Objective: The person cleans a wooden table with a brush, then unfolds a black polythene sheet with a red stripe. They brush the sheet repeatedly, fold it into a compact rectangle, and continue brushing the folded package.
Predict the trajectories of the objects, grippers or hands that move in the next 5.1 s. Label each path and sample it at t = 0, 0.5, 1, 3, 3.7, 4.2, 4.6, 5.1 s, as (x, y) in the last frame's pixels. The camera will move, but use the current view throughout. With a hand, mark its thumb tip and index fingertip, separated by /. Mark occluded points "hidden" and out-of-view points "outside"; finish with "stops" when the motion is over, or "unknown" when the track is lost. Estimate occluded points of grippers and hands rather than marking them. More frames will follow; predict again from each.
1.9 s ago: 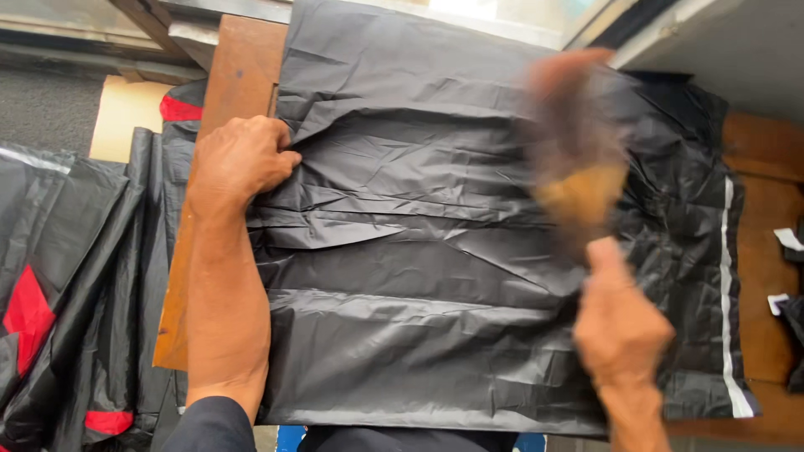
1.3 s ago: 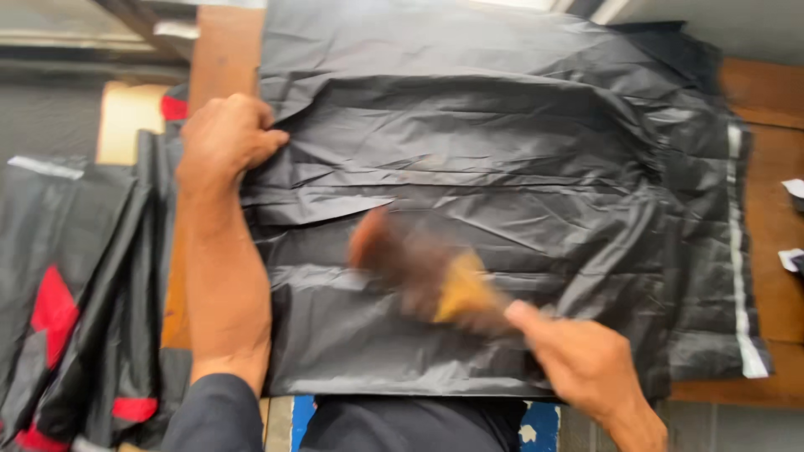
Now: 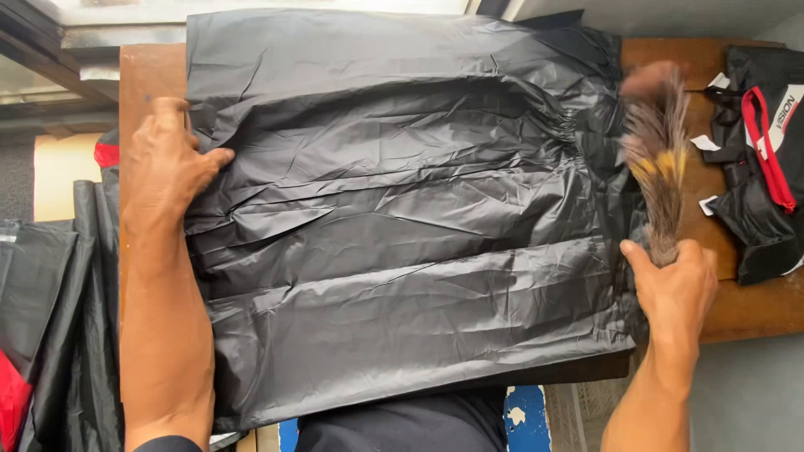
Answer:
feather duster: (656, 163) (668, 144) (675, 74) (560, 186) (700, 166) (612, 178) (692, 117) (659, 129)
black polythene sheet with silver stripe: (415, 213) (422, 211) (426, 204) (378, 227) (396, 242) (409, 241) (417, 214) (386, 211)
left hand: (230, 154)/(185, 111) (251, 151)/(218, 84) (279, 131)/(252, 88) (152, 273)/(155, 282) (336, 296)/(371, 253) (428, 257)/(440, 221) (433, 287)/(453, 261) (394, 334)/(428, 273)
right hand: (626, 249)/(665, 260) (666, 229)/(683, 252) (679, 145)/(676, 121) (625, 229)/(609, 202) (636, 235)/(642, 238) (582, 267)/(606, 273) (637, 193)/(646, 193) (621, 208)/(638, 210)

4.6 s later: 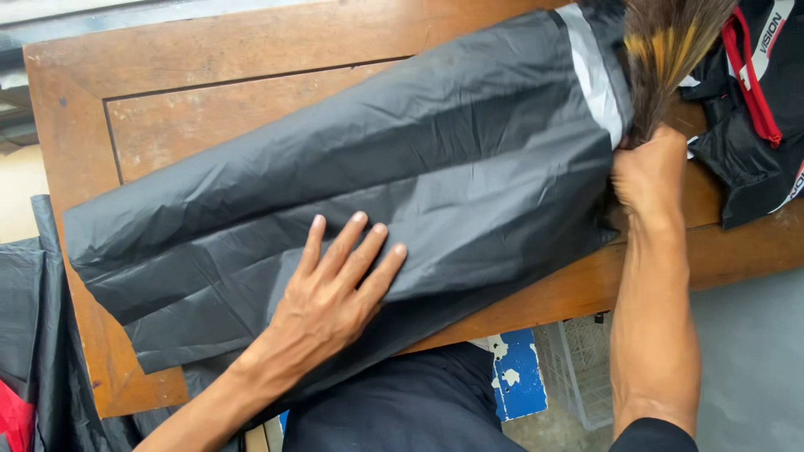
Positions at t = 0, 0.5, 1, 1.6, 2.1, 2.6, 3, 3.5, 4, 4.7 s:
feather duster: (663, 53) (631, 71) (439, 146) (239, 250) (277, 319) (301, 291) (481, 156) (560, 137) (477, 108) (573, 41)
black polythene sheet with silver stripe: (364, 201) (336, 199) (276, 135) (278, 116) (321, 156) (348, 147) (355, 139) (350, 172) (324, 236) (337, 220)
left hand: (384, 280)/(401, 251) (358, 328)/(382, 264) (264, 279)/(246, 266) (124, 194)/(93, 172) (111, 209)/(103, 209) (110, 208)/(103, 215) (100, 208)/(83, 207) (157, 287)/(135, 267) (284, 210)/(250, 146) (227, 171)/(190, 93)
right hand: (609, 146)/(618, 146) (595, 163)/(613, 163) (451, 216)/(468, 201) (283, 200)/(317, 217) (357, 256)/(361, 280) (388, 253)/(396, 266) (524, 210)/(538, 208) (532, 230)/(555, 232) (463, 219)/(489, 188) (566, 134)/(591, 131)

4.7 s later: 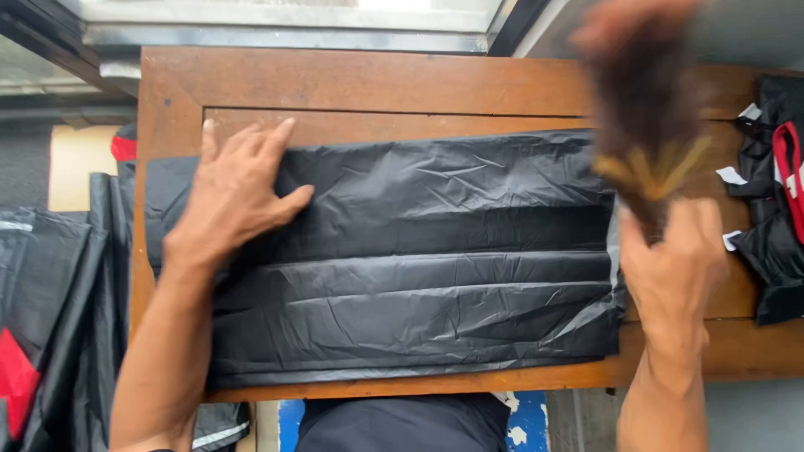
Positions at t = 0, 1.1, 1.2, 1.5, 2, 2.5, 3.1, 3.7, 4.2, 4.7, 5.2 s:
feather duster: (646, 132) (771, 422) (735, 407) (541, 273) (630, 216) (647, 226) (496, 190) (534, 173) (640, 181) (639, 177) (639, 169)
black polythene sheet with silver stripe: (408, 257) (370, 203) (375, 187) (406, 214) (401, 215) (390, 217) (418, 239) (396, 226) stops
left hand: (312, 194)/(296, 122) (76, 217)/(111, 242) (129, 248)/(161, 270) (259, 339)/(270, 291) (260, 219)/(170, 154) (417, 149)/(389, 66) (459, 184)/(441, 119) (467, 192)/(444, 120) stops
right hand: (627, 211)/(652, 214) (768, 150)/(741, 203) (720, 106)/(704, 140) (574, 324)/(582, 302) (585, 277)/(614, 287) (590, 287)/(612, 293) (492, 280)/(511, 245) (530, 255)/(539, 220) (628, 236)/(635, 209) (624, 232)/(641, 207) (624, 223)/(640, 196)

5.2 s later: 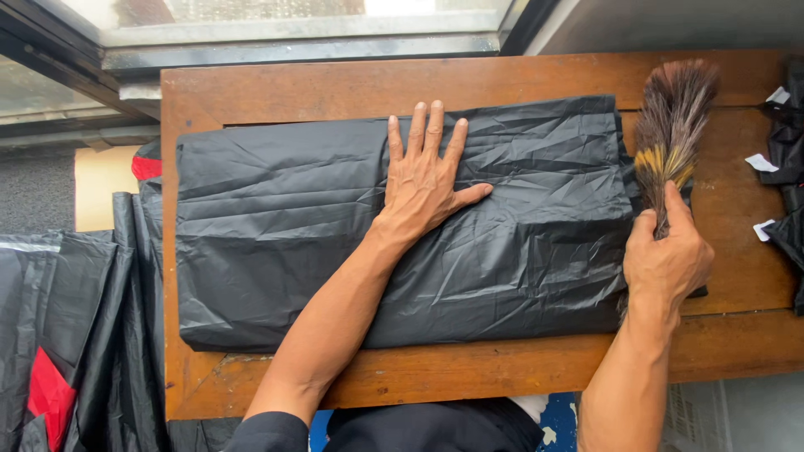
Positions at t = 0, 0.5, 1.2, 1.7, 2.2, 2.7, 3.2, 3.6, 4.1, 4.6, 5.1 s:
feather duster: (667, 157) (664, 155) (597, 194) (572, 185) (315, 243) (232, 218) (328, 171) (304, 240) (315, 282) (381, 218) (400, 230)
black polythene sheet with silver stripe: (415, 229) (414, 232) (452, 232) (463, 231) (428, 218) (381, 226) (388, 226) (387, 229) (381, 222) (372, 206) (390, 201)
left hand: (490, 187)/(464, 118) (488, 187)/(461, 117) (515, 187)/(488, 125) (472, 178)/(449, 124) (172, 158)/(173, 151) (113, 158)/(127, 146) (188, 153)/(188, 151) (212, 168)/(195, 152) (209, 162)/(193, 147) (201, 156)/(189, 139) (202, 148)/(191, 132)
right hand: (654, 213)/(669, 185) (651, 212)/(667, 184) (596, 257)/(603, 229) (577, 256)/(582, 220) (394, 248)/(354, 242) (306, 241)/(270, 226) (383, 218)/(359, 192) (360, 288)/(330, 261) (361, 334)/(334, 306) (406, 285)/(391, 254) (421, 297)/(410, 265)

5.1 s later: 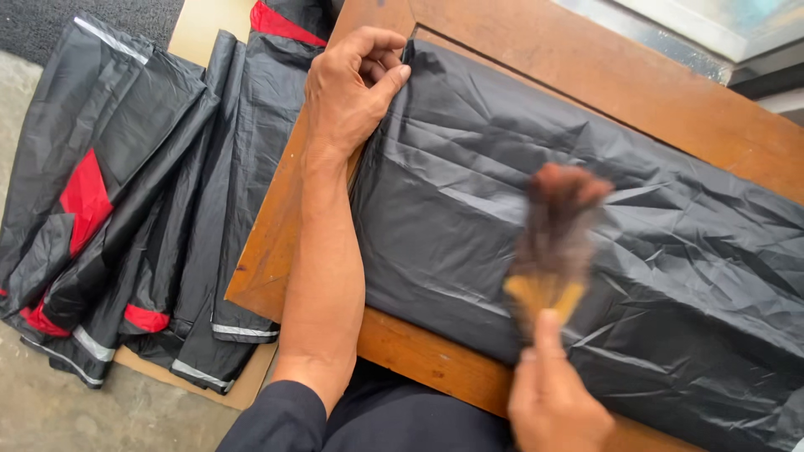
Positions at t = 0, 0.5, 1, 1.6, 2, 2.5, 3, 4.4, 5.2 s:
feather duster: (550, 270) (437, 241) (608, 236) (680, 275) (746, 265) (755, 286) (698, 232) outside outside
black polythene sheet with silver stripe: (584, 251) (607, 287) (597, 287) (615, 275) (598, 280) (598, 259) (595, 257) (575, 246) (575, 246)
left hand: (402, 70)/(405, 47) (515, 117)/(514, 69) (484, 89)/(501, 54) (514, 113)/(508, 75) (523, 90)/(528, 50) (584, 157)/(602, 103) (577, 157)/(596, 107) (676, 204)/(707, 149) (677, 206)/(711, 152)
right hand: (535, 348)/(547, 314) (438, 294)/(445, 238) (567, 308)/(598, 264) (643, 335)/(671, 298) (646, 320)/(698, 292) (669, 337)/(699, 295) (631, 299)/(645, 255) outside outside

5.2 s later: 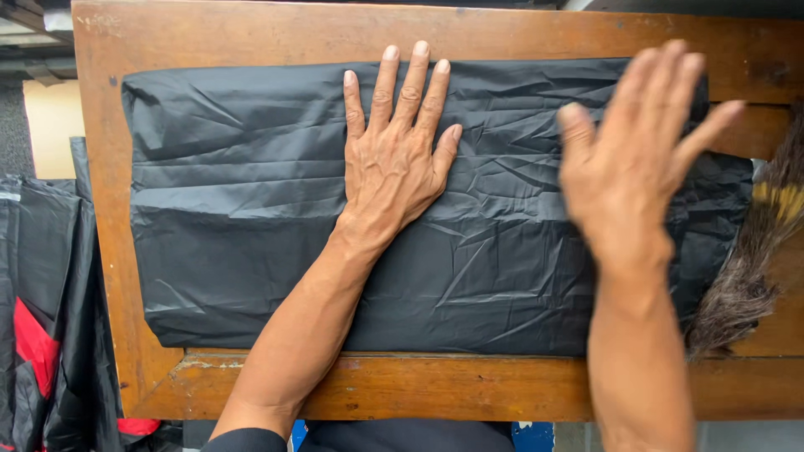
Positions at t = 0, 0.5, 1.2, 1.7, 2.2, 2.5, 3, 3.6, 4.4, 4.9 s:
feather duster: (764, 232) (764, 232) (764, 232) (764, 232) (764, 232) (764, 232) (764, 232) (764, 232) (764, 232) (759, 279)
left hand: (460, 124)/(447, 59) (461, 122)/(448, 62) (463, 122)/(450, 70) (464, 123)/(450, 73) (463, 121)/(444, 67) (462, 122)/(439, 66) (453, 117)/(440, 64) (459, 119)/(440, 58) (475, 137)/(440, 59) (466, 134)/(422, 80)
right hand: (558, 113)/(642, 52) (568, 211)/(640, 157) (576, 277)/(646, 232) (534, 294)/(594, 239) (355, 334)/(392, 251) (531, 281)/(603, 238) (425, 233)/(488, 158) (408, 198)/(459, 99) (489, 140)/(533, 59) (747, 269)/(772, 278)

